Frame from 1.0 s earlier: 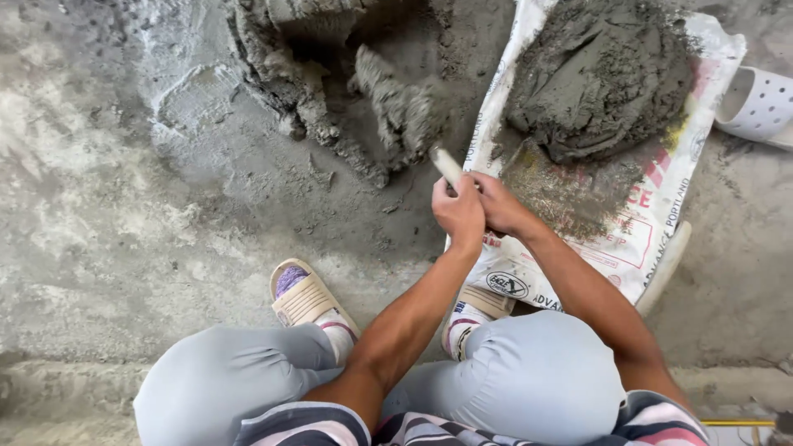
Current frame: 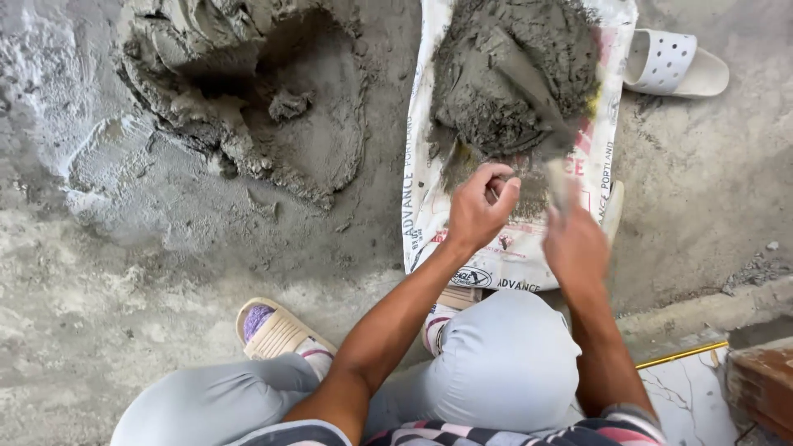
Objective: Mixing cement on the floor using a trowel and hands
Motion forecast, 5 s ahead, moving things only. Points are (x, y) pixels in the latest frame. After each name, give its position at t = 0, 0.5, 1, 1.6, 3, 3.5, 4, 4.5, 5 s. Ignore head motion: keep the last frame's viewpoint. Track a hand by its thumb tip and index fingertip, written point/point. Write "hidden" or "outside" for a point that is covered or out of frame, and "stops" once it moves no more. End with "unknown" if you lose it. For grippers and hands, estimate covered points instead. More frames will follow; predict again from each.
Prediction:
trowel with wooden handle: (553, 146) (602, 117) (283, 26) (343, 40) stops
white printed cement sack holding mortar: (518, 142) (518, 142) (518, 142) (518, 142) (515, 113) (501, 129) (488, 132) (495, 143) (496, 138)
left hand: (520, 182)/(514, 174) (516, 209)/(505, 218) (505, 241)/(487, 245) (448, 72)/(432, 68) (509, 235)/(475, 186) (420, 222)/(425, 208) (402, 212)/(406, 200) (479, 131)/(474, 131) (509, 108)/(500, 107)
right hand: (541, 198)/(569, 174) (642, 191)/(657, 143) (319, 70)/(321, 38) (651, 211)/(658, 208) (497, 208)/(510, 231) (528, 2)/(524, 13) (553, 79)/(555, 83) (569, 134)/(567, 128) (558, 114)/(566, 105)

